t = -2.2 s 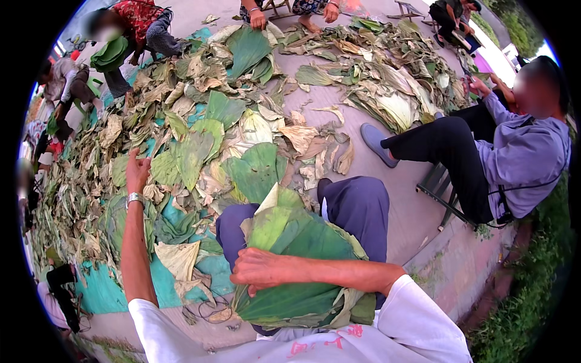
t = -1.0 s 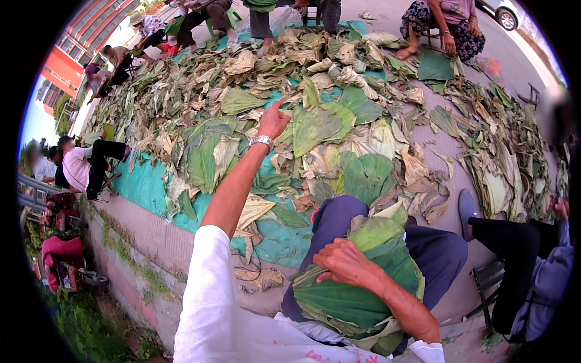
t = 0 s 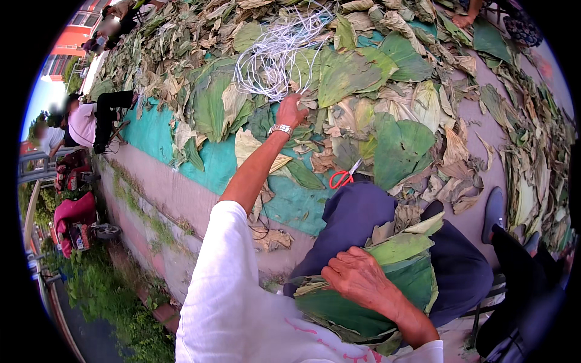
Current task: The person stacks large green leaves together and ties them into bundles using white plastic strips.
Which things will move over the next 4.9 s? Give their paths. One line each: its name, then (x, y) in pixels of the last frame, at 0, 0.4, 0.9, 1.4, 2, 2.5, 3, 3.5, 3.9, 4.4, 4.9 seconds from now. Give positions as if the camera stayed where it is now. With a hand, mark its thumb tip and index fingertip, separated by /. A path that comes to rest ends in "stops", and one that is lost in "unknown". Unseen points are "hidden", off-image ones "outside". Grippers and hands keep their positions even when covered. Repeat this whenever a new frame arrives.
stack of large green leaves: (377, 286) (384, 256) (399, 249) (392, 247) (366, 281) (375, 259) (392, 214) (399, 207) (399, 219) (383, 257) (345, 299)
bunch of white plastic strips: (280, 54) (280, 54) (281, 63) (283, 68) (286, 191) (287, 205) (290, 191) (290, 191) (282, 118) (289, 211) (284, 208)
left hand: (306, 112)/(299, 96) (280, 110)/(277, 93) (275, 95)/(278, 80) (280, 109)/(280, 109) (305, 264)/(305, 261) (283, 177)/(285, 169) (280, 75)/(267, 57) (275, 71)/(270, 64) (285, 113)/(283, 111) (303, 269)/(302, 268) (289, 238)/(290, 234)
right hand: (333, 283)/(338, 278) (327, 285)/(319, 276) (333, 301)/(312, 283) (327, 291)/(315, 279) (333, 286)/(336, 284) (329, 284)/(328, 280) (336, 266)/(317, 250) (341, 254)/(321, 242) (338, 266)/(320, 248) (337, 290)/(331, 283) (336, 287)/(340, 278)

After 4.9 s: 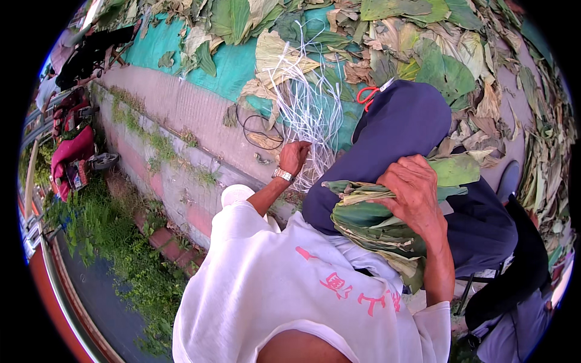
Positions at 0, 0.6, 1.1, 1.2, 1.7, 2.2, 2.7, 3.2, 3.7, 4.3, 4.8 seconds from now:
stack of large green leaves: (390, 216) (384, 226) (386, 227) (386, 228) (395, 224) (392, 228) (398, 229) (407, 233) (420, 213) (420, 214) (425, 214)
bunch of white plastic strips: (307, 113) (352, 119) stops
single white plastic strip: hidden (267, 135) (183, 122) (178, 122) (383, 129) (387, 141) (386, 141) (386, 147) (379, 141) (403, 144) (421, 146)
left hand: (309, 148)/(309, 144) (266, 141)/(267, 133) (180, 133)/(189, 114) (178, 136)/(188, 115) (388, 185)/(401, 169) (391, 202)/(397, 173) (383, 194)/(388, 169) (375, 191)/(385, 176) (370, 184)/(379, 170) (392, 176)/(396, 165) (397, 181)/(402, 171)
right hand: (379, 200)/(390, 187) (376, 197)/(388, 182) (375, 196)/(390, 184) (375, 197)/(390, 183) (382, 191)/(394, 179) (395, 187)/(396, 173) (389, 193)/(400, 178) (388, 194)/(398, 184) (389, 185)/(392, 179) (403, 188)/(410, 187) (398, 186)/(408, 184)

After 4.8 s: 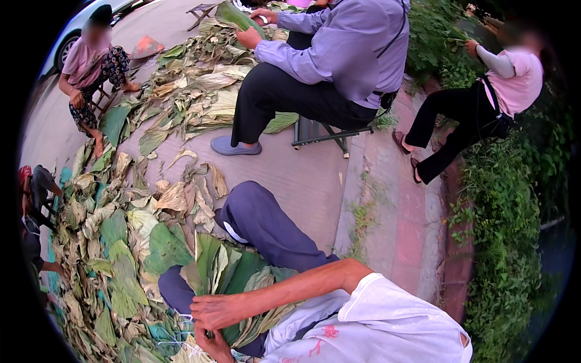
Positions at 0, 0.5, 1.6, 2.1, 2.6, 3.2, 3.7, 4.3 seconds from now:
stack of large green leaves: (238, 286) (229, 290) (231, 306) (226, 306) (232, 305) (229, 301) (221, 310) (196, 325)
single white plastic strip: (184, 318) (187, 323) (192, 258) (234, 200) (249, 115) (271, 124) (250, 124) (180, 190)
left hand: (214, 322)/(207, 320) (217, 327)/(205, 322) (218, 332)/(206, 331) (218, 338)/(196, 338) (227, 348)/(210, 348) (233, 349)/(225, 342) (226, 354)/(215, 348) outside
right hand: (215, 324)/(210, 319) (214, 323)/(208, 320) (193, 182)/(198, 180) (277, 81)/(278, 83) (300, 105)/(299, 103) (322, 123)/(316, 121) (299, 124)/(290, 122) (195, 185)/(187, 191)

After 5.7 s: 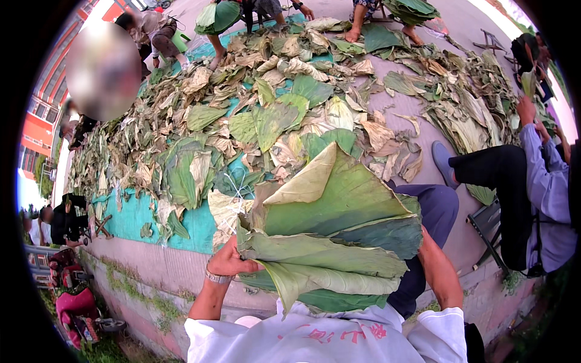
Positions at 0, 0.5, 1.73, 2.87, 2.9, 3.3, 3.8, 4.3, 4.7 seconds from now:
stack of large green leaves: (327, 231) (326, 219) (364, 204) (372, 204) (372, 203) (383, 203) (396, 186) (371, 179) (364, 188)
single white plastic strip: hidden hidden (420, 171) (487, 187) (486, 186) (474, 201) (474, 231) (471, 224) (470, 226)
left hand: (260, 268)/(265, 243) (267, 245)/(270, 228) (300, 201)/(303, 187) (328, 188)/(329, 175) (327, 188)/(329, 175) (345, 177)/(349, 165) (357, 149)/(355, 135) (326, 165)/(321, 153) (322, 176)/(317, 167)
right hand: (370, 211)/(362, 214) (371, 209)/(362, 208) (426, 178)/(419, 174) (497, 200)/(493, 193) (496, 201)/(492, 194) (482, 211)/(478, 204) (476, 229)/(472, 222) (463, 229)/(463, 220) (461, 232)/(463, 224)

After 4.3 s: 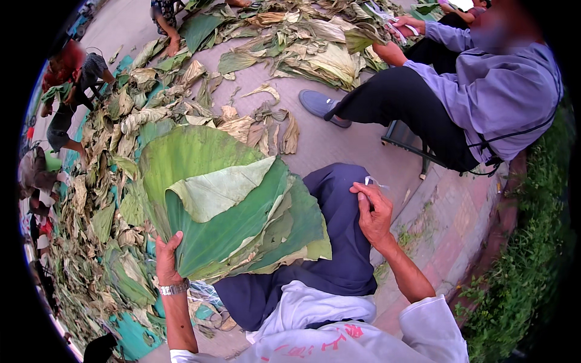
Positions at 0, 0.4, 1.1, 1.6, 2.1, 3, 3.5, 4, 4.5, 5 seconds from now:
stack of large green leaves: (231, 207) (235, 215) (244, 185) (241, 112) (256, 137) (224, 227) (228, 246) (236, 308) (225, 320) (243, 276)
single white plastic strip: (370, 181) (371, 183) (373, 184) (378, 182) (383, 181) (271, 204) (277, 132) (252, 188) hidden hidden
left hand: (179, 234)/(172, 221) (188, 240)/(182, 230) (194, 206)/(189, 197) (214, 148)/(212, 141) (219, 146)/(216, 138) (189, 246)/(183, 232) (192, 274)/(184, 258) (193, 320)/(180, 307) (188, 319)/(175, 305) (199, 298)/(187, 271)
right hand: (364, 193)/(357, 184) (365, 195)/(360, 188) (369, 196)/(362, 189) (379, 191)/(373, 183) (380, 188)/(374, 180) (281, 165)/(271, 164) (282, 148)/(273, 145) (220, 220)/(219, 223) (233, 262)/(234, 258) (245, 248)/(247, 245)

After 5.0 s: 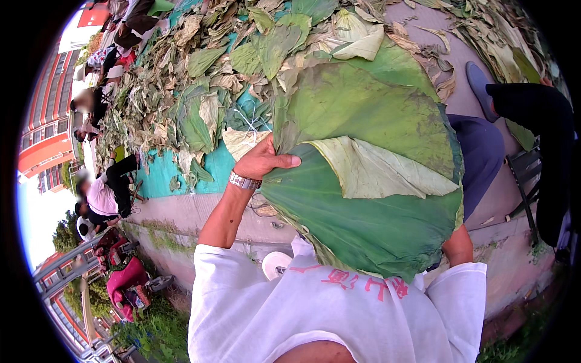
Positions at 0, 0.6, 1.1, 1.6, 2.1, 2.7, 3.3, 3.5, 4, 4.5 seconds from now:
stack of large green leaves: (365, 168) (362, 163) (360, 157) (362, 146) (310, 148) (280, 169) (274, 135) (287, 132) (278, 147) (269, 154)
single white plastic strip: hidden hidden hidden hidden (435, 93) (417, 75) hidden hidden hidden hidden
left hand: (296, 161)/(300, 128) (304, 153)/(311, 137) (302, 148)/(308, 138) (297, 143)/(299, 127) (253, 172)/(254, 158) (226, 207)/(237, 198) (249, 165)/(247, 150) (252, 165)/(259, 152) (249, 189)/(263, 161) (259, 203)/(257, 161)
right hand: (391, 143)/(389, 142) (397, 135)/(395, 139) (398, 128)/(395, 133) (424, 122)/(419, 130) (460, 76)/(460, 84) (479, 86)/(481, 90) (276, 217)/(263, 190) (288, 207)/(275, 174) (287, 189)/(280, 179) (293, 180)/(288, 172)

